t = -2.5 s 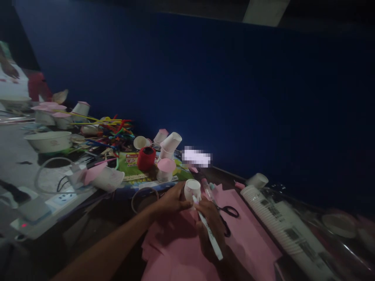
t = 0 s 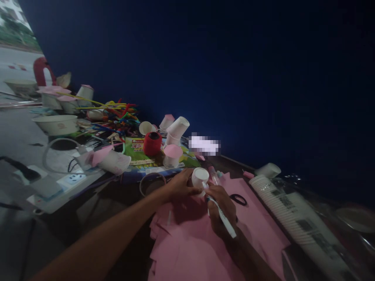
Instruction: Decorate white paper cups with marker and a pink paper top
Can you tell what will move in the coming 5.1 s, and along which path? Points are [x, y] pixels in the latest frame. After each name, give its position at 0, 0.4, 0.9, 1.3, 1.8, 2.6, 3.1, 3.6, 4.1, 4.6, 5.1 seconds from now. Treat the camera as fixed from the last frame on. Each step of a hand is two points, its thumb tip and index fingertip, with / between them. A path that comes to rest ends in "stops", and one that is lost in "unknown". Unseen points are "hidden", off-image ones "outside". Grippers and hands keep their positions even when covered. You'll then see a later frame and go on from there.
white marker: [220, 212] [222, 213] [223, 211] [226, 209] [226, 209] [220, 211] [228, 211] [224, 210] [224, 210] [227, 207] [227, 205]
right hand: [211, 201]/[206, 193] [213, 200]/[206, 193] [214, 198]/[207, 190] [217, 196]/[211, 189] [217, 198]/[211, 191] [211, 199]/[205, 192] [217, 198]/[212, 192] [215, 198]/[208, 192] [216, 199]/[209, 192] [218, 197]/[221, 185] [220, 195]/[219, 185]

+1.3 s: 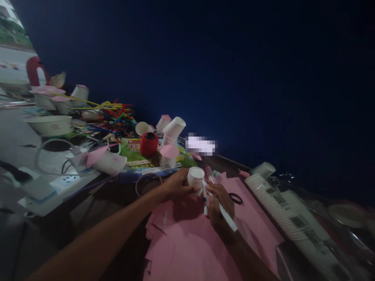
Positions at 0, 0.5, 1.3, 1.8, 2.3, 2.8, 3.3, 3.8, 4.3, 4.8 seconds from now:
white marker: [221, 208] [221, 209] [215, 211] [223, 210] [219, 209] [219, 209] [222, 206] [222, 204] [225, 200] [225, 198]
right hand: [212, 196]/[206, 188] [213, 198]/[207, 190] [207, 199]/[201, 191] [213, 198]/[207, 192] [210, 198]/[204, 192] [211, 199]/[204, 191] [214, 197]/[216, 184] [216, 195]/[215, 184] [218, 191]/[217, 182] [218, 189]/[218, 180]

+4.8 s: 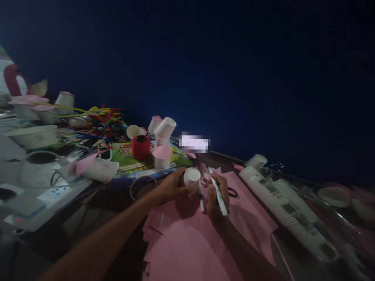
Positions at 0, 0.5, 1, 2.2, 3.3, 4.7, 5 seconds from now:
white marker: [219, 194] [215, 197] [213, 198] [211, 207] stops
right hand: [211, 186]/[211, 177] [208, 188]/[207, 178] [206, 190]/[205, 180] [202, 197]/[197, 188] stops

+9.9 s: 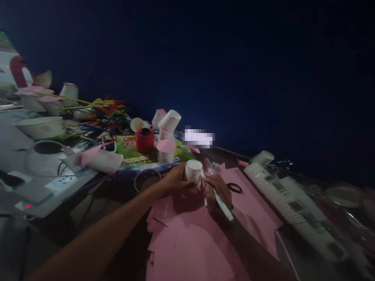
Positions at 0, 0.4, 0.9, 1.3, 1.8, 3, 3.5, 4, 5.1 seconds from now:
white marker: [218, 199] [218, 197] [216, 200] [213, 200] [217, 200] [218, 192] [218, 190] [217, 191] [218, 187]
left hand: [196, 183]/[195, 169] [196, 183]/[195, 169] [196, 183]/[194, 168] [197, 183]/[194, 167] [196, 183]/[194, 167] [197, 181]/[195, 168] [195, 179]/[195, 165] [195, 179]/[195, 166] [190, 178]/[191, 160]
right hand: [208, 187]/[204, 180] [209, 186]/[204, 179] [206, 189]/[201, 183] [204, 189]/[198, 183] [207, 188]/[202, 183] [209, 184]/[210, 171] [210, 182]/[209, 170] [207, 185]/[206, 173] [210, 179]/[211, 168]

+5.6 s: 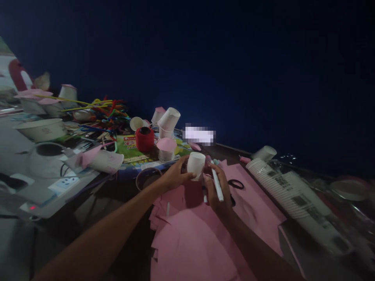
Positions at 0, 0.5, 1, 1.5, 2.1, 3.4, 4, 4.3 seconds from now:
white marker: [217, 183] [219, 183] [224, 189] stops
left hand: [196, 175]/[194, 157] [194, 175]/[198, 155] [196, 170]/[194, 161] [196, 171]/[195, 160] [195, 168]/[201, 163] stops
right hand: [208, 177]/[210, 164] [210, 177]/[212, 164] [216, 182]/[213, 169] [212, 182]/[208, 173] [214, 180]/[211, 171] [212, 182]/[205, 177] [210, 183]/[205, 181] [213, 182]/[209, 176]

